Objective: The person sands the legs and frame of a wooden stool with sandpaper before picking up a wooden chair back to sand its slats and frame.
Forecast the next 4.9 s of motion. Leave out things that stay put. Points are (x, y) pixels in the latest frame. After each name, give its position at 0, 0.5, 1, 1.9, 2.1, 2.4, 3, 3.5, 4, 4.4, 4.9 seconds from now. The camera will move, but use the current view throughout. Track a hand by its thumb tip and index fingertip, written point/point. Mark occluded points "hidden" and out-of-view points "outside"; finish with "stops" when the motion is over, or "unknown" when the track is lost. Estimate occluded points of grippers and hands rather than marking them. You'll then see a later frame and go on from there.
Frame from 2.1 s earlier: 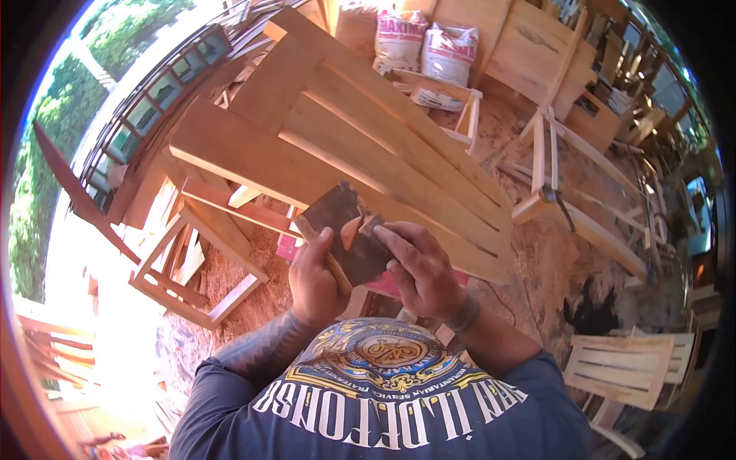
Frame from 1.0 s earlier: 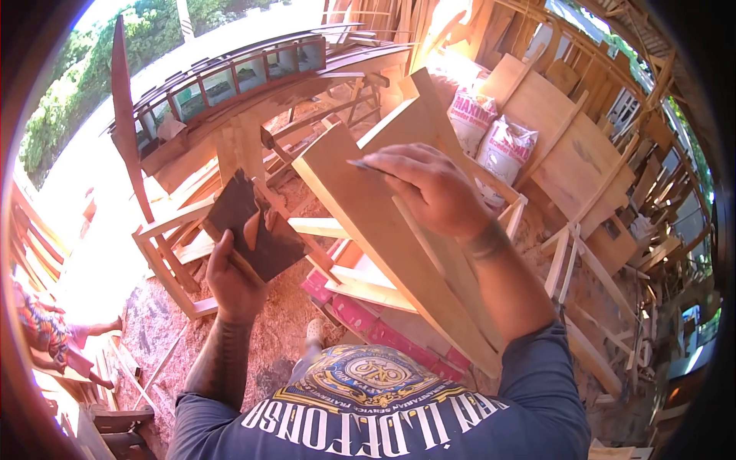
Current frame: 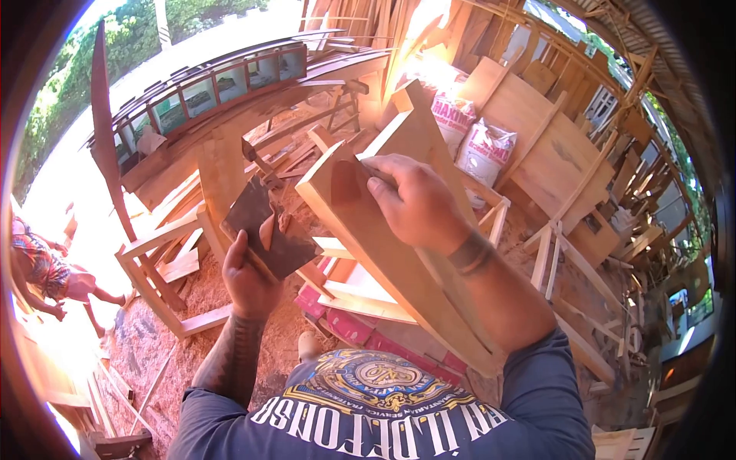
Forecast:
wide metal scraper with a lump of putty: (267, 230) (268, 192) (281, 164) (287, 163) (285, 162) (281, 167) (287, 161) (288, 159) (298, 152) (280, 156) (217, 226)
small flat metal putty scraper: (377, 175) (354, 185) (383, 200) (392, 209) (399, 206) (416, 192) (372, 168) (355, 169) (331, 206) (367, 175) (341, 165)
left hand: (241, 234)/(266, 211) (247, 190)/(271, 177) (262, 158)/(281, 152) (265, 154)/(289, 151) (263, 155)/(287, 151) (261, 161)/(281, 156) (269, 152)/(285, 148) (269, 151)/(288, 147) (280, 143)/(295, 140) (259, 152)/(281, 144) (195, 230)/(214, 210)
right hand: (378, 179)/(371, 164) (362, 200)/(347, 178) (386, 206)/(380, 183) (397, 224)/(391, 205) (398, 212)/(398, 193) (414, 201)/(409, 186) (377, 177)/(375, 165) (354, 180)/(359, 155) (338, 226)/(332, 180) (386, 206)/(367, 187) (364, 185)/(339, 168)

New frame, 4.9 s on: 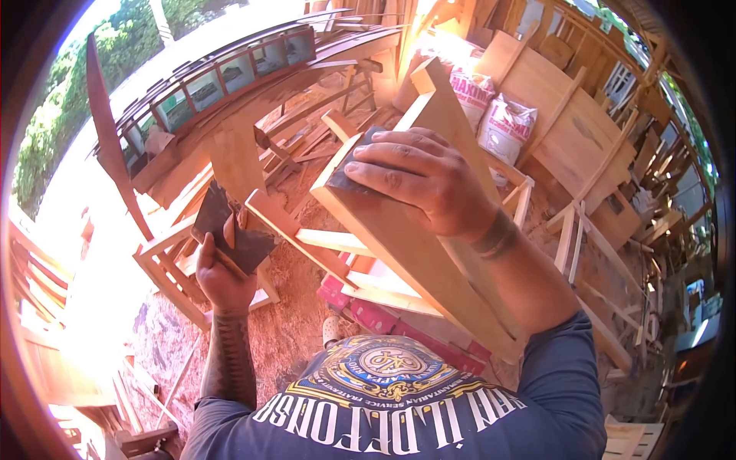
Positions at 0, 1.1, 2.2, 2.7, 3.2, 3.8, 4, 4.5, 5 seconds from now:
wide metal scraper with a lump of putty: (230, 230) (231, 250) (248, 247) (242, 259) (240, 269) (284, 291) (290, 296) (287, 306) (281, 319)
small flat metal putty scraper: (359, 164) (351, 173) (391, 228) (367, 176) (383, 222) (449, 296) (464, 315) (392, 206) (453, 288)
left hand: (206, 237)/(225, 213) (207, 257)/(224, 237) (223, 249)/(244, 228) (217, 263)/(239, 239) (215, 276)/(232, 253) (257, 300)/(281, 280) (266, 306)/(285, 284) (258, 318)/(277, 292) (255, 332)/(272, 309)
right hand: (387, 186)/(357, 170) (364, 199)/(337, 174) (406, 227)/(371, 213) (404, 179)/(352, 175) (392, 221)/(363, 207) (447, 309)/(439, 296) (460, 323)/(453, 311) (414, 199)/(382, 199) (454, 295)/(445, 287)

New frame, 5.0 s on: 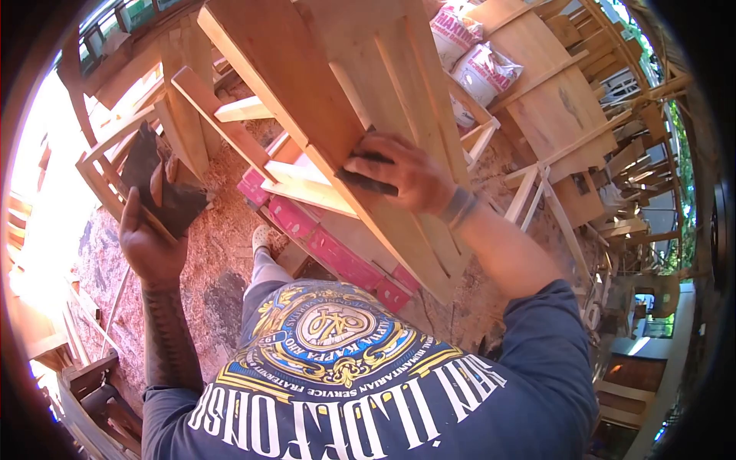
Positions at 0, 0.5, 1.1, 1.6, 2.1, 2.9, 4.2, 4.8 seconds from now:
wide metal scraper with a lump of putty: (162, 184) (179, 180) (220, 211) (236, 200) (357, 236) (426, 247) (383, 238) (362, 226)
small flat metal putty scraper: (366, 169) (404, 222) (351, 134) (415, 245) (445, 208) (464, 302) (459, 292) (452, 285)
left hand: (134, 197)/(154, 170) (147, 190)/(175, 160) (193, 212)/(215, 194) (206, 202)/(237, 187) (334, 224)/(372, 224) (413, 237)/(416, 230) (380, 211)/(381, 214) (352, 197)/(356, 197)
right hand: (367, 180)/(354, 164) (411, 233)/(394, 222) (363, 140)/(333, 139) (413, 263)/(405, 250) (448, 220)/(444, 196) (457, 313)/(469, 290) (459, 291)/(458, 292) (450, 287)/(450, 282)

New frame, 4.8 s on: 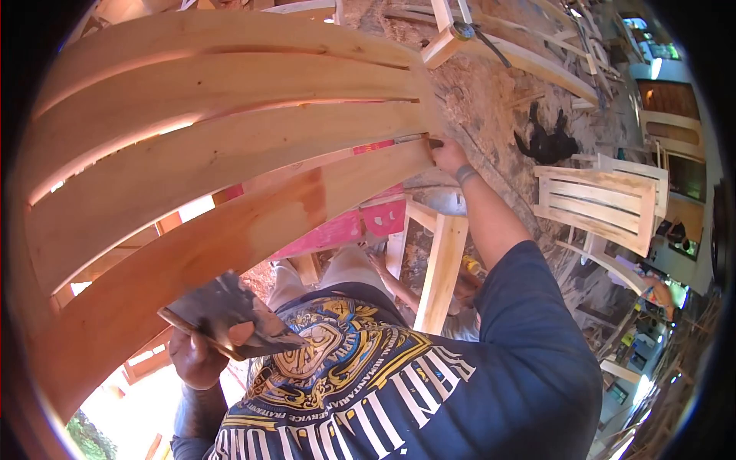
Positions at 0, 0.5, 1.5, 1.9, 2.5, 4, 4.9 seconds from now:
wide metal scraper with a lump of putty: (228, 316) (230, 332) (223, 316) (218, 313) (219, 297) (425, 307) (277, 306)
small flat metal putty scraper: (432, 143) (423, 153) (394, 166) (367, 175) (341, 190) (467, 356) (461, 175)
left hand: (184, 340)/(199, 290) (195, 349)/(209, 316) (202, 318)/(204, 309) (195, 311)/(196, 302) (196, 299)/(202, 289) (413, 293)/(445, 291) (250, 314)/(263, 297)
right hand: (431, 148)/(427, 141) (423, 159)/(415, 146) (387, 171)/(380, 156) (366, 180)/(359, 162) (337, 199)/(334, 181) (437, 373)/(465, 366) (465, 173)/(463, 171)

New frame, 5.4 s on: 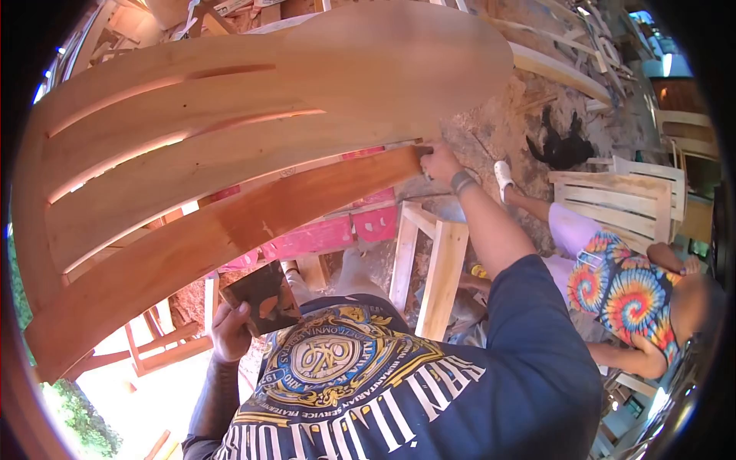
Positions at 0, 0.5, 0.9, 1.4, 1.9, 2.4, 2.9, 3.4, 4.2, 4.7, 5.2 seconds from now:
wide metal scraper with a lump of putty: (261, 299) (240, 304) (208, 321) (188, 320) (175, 319) (174, 331) (206, 361) (225, 340) (183, 352) (169, 350) (175, 364)
small flat metal putty scraper: (423, 156) (382, 173) (342, 186) (279, 218) (232, 246) (179, 278) (200, 406) (248, 386) (280, 227) (169, 264) (246, 222)
left hand: (244, 309)/(247, 305) (219, 314)/(229, 300) (191, 322)/(203, 325) (173, 321)/(182, 314) (162, 318)/(169, 310) (160, 330)/(172, 319) (179, 356)/(199, 335) (212, 341)/(238, 326) (164, 351)/(174, 345) (147, 348)/(157, 327) (157, 365)/(164, 343)
right hand: (424, 159)/(419, 149) (378, 176)/(377, 167) (337, 189)/(333, 172) (272, 218)/(269, 199) (232, 257)/(232, 236) (175, 289)/(177, 264) (223, 428)/(201, 409) (276, 397)/(253, 410) (270, 225)/(260, 202) (156, 269)/(158, 242) (234, 221)/(240, 211)

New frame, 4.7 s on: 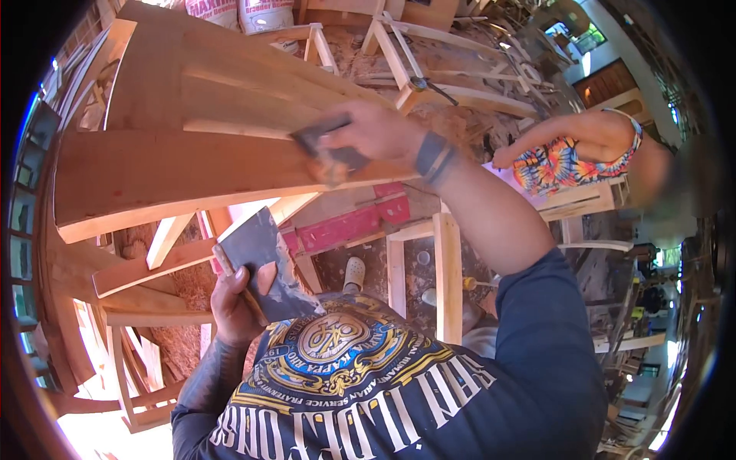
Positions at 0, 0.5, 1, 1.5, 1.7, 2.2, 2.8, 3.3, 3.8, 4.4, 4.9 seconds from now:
wide metal scraper with a lump of putty: (267, 269) (265, 294) (291, 261) (395, 197) (398, 181) (364, 197) (362, 199) (370, 217) (403, 141) (374, 168) (375, 164)
small flat metal putty scraper: (328, 147) (349, 161) (356, 141) (454, 201) (435, 207) (392, 193) (431, 201) (423, 234) (447, 205) (432, 164) (425, 169)
left hand: (236, 267)/(254, 244) (241, 297)/(253, 271) (259, 257)/(274, 235) (380, 191)/(397, 181) (385, 173)/(401, 165) (347, 195)/(363, 180) (344, 197)/(365, 183) (359, 212)/(373, 211) (402, 151)/(398, 148) (371, 162)/(362, 157) (371, 157)/(363, 154)
right hand: (321, 144)/(313, 136) (343, 157)/(341, 156) (351, 139)/(333, 126) (466, 214)/(464, 184) (443, 230)/(436, 205) (399, 188)/(395, 184) (438, 212)/(426, 188) (433, 258)/(422, 232) (452, 211)/(441, 198) (436, 167)/(430, 161) (427, 174)/(422, 166)

